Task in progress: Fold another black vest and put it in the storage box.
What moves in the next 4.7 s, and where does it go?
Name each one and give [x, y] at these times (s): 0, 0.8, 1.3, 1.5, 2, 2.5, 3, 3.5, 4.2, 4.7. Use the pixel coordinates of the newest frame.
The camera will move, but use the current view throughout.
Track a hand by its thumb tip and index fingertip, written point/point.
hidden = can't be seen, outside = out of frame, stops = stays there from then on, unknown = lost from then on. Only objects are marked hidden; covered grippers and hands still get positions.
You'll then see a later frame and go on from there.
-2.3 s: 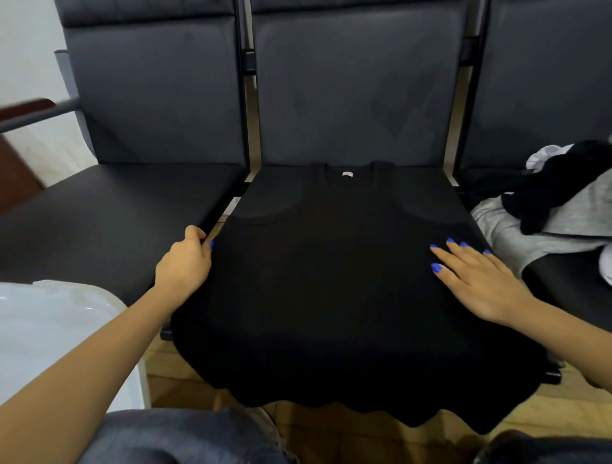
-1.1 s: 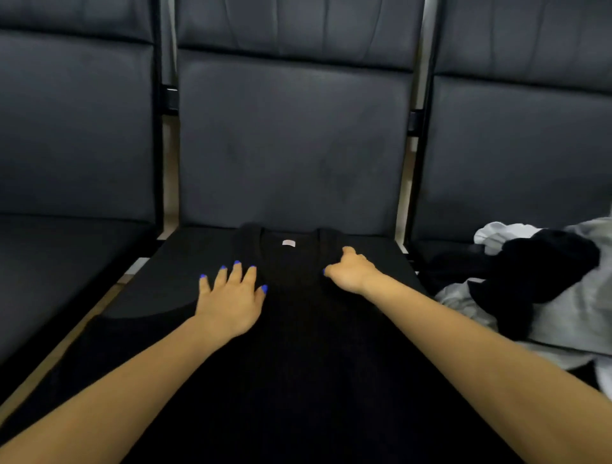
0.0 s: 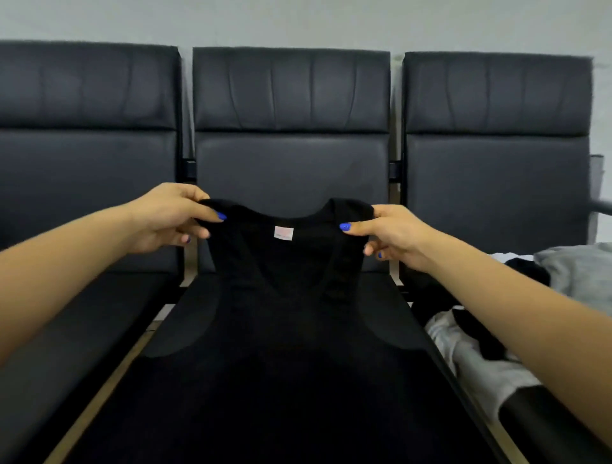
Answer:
black vest: [282, 354] outside outside outside outside outside outside outside outside [289, 373]
right hand: [340, 229]/[346, 225] outside outside outside [436, 439]/[454, 444] [447, 413]/[449, 403] [478, 397]/[446, 381] [452, 402]/[447, 389] [476, 352]/[464, 343] [451, 249]/[437, 228]

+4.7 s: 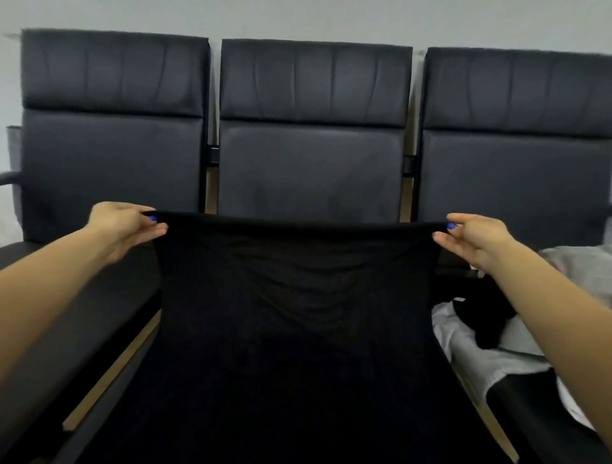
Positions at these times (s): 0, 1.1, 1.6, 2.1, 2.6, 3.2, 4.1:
black vest: [296, 340] [307, 380] [309, 381] [312, 372] [329, 405] [281, 433] [256, 385]
left hand: [148, 226]/[158, 216] [101, 366]/[103, 360] [86, 390]/[111, 395] [288, 398]/[275, 347] [310, 426]/[297, 380] [204, 321]/[238, 330] [175, 383]/[191, 355]
right hand: [454, 241]/[443, 221] [523, 375]/[507, 361] [500, 402]/[494, 408] [463, 410]/[474, 410] [541, 400]/[524, 372] [237, 328]/[245, 322] outside/[219, 426]

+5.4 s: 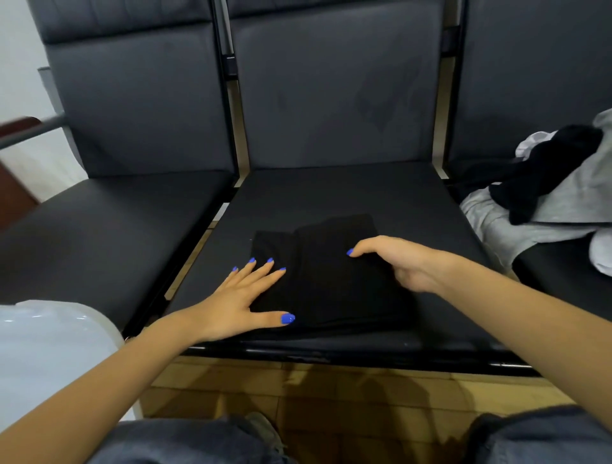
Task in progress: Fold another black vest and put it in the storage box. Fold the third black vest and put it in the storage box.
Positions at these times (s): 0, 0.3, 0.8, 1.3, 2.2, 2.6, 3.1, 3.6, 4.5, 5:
black vest: [330, 277] [334, 268] [225, 220] outside outside outside outside hidden hidden hidden
left hand: [287, 317]/[287, 266] [281, 257]/[274, 235] [139, 240]/[223, 249] outside outside outside outside [269, 291]/[266, 236] outside/[575, 324] [512, 221]/[511, 202]
right hand: [347, 255]/[342, 259] [358, 222]/[343, 224] [249, 127]/[214, 138] outside outside outside outside [338, 304]/[318, 302] [500, 410]/[497, 385] unknown

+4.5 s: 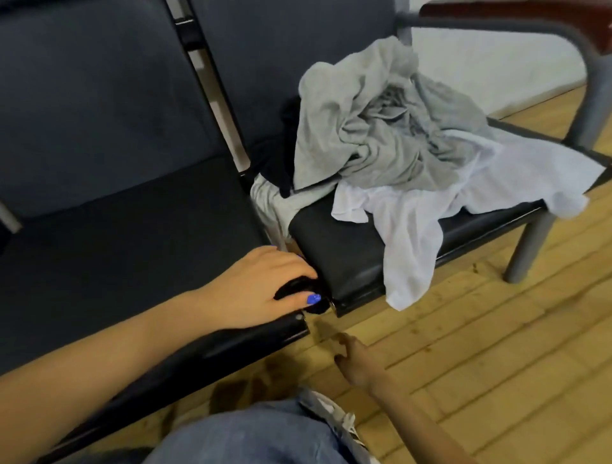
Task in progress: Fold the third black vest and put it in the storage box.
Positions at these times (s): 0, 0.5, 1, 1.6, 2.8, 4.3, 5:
black vest: hidden hidden [339, 362] [127, 301] [120, 302] [125, 298] [117, 307]
left hand: [321, 295]/[320, 275] [275, 197]/[281, 177] [248, 200]/[255, 165] unknown

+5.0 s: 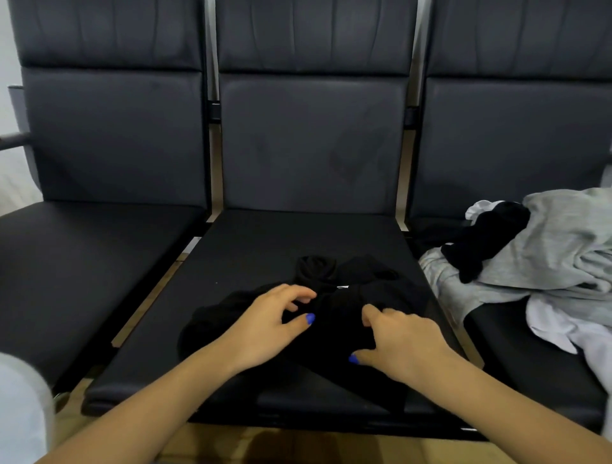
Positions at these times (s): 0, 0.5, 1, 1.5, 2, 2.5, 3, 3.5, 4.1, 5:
black vest: [330, 320] [337, 329] [348, 347] [360, 332] [340, 312] [342, 318] [347, 336] [341, 312] hidden [334, 327]
left hand: [313, 313]/[321, 291] [333, 336]/[339, 327] [361, 329]/[378, 301] [355, 297]/[339, 297] [279, 279]/[288, 248] [294, 276]/[285, 273] [296, 290]/[313, 272] [278, 226]/[288, 189] unknown
right hand: [347, 349]/[364, 316] [363, 325]/[358, 317] [376, 287]/[364, 295] [416, 259]/[402, 253] [432, 242]/[422, 234] [463, 257]/[459, 251] [451, 257]/[441, 251] [476, 218]/[465, 214] unknown

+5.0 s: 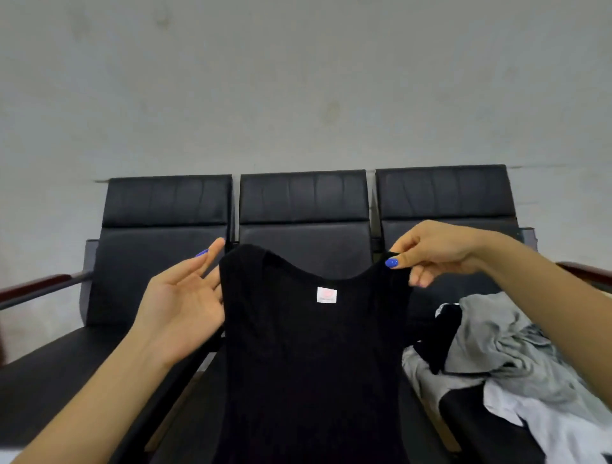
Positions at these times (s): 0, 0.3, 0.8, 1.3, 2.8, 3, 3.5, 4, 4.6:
black vest: [314, 368] [311, 366] [302, 383] [304, 390] [315, 439] [307, 442] [314, 443] [311, 443] [304, 442]
left hand: [214, 258]/[231, 238] [236, 289]/[252, 274] [251, 323]/[262, 320] [268, 319]/[267, 318] [190, 418]/[199, 419] [176, 420]/[186, 424] [232, 399]/[224, 379] [242, 398]/[236, 380] [234, 398]/[226, 381]
right hand: [388, 269]/[390, 270] [359, 286]/[360, 281] [328, 325]/[333, 321] [332, 316]/[334, 313] [413, 380]/[404, 386] [410, 382]/[414, 388] [390, 396]/[376, 369] [411, 380]/[396, 368] [351, 408]/[352, 380]

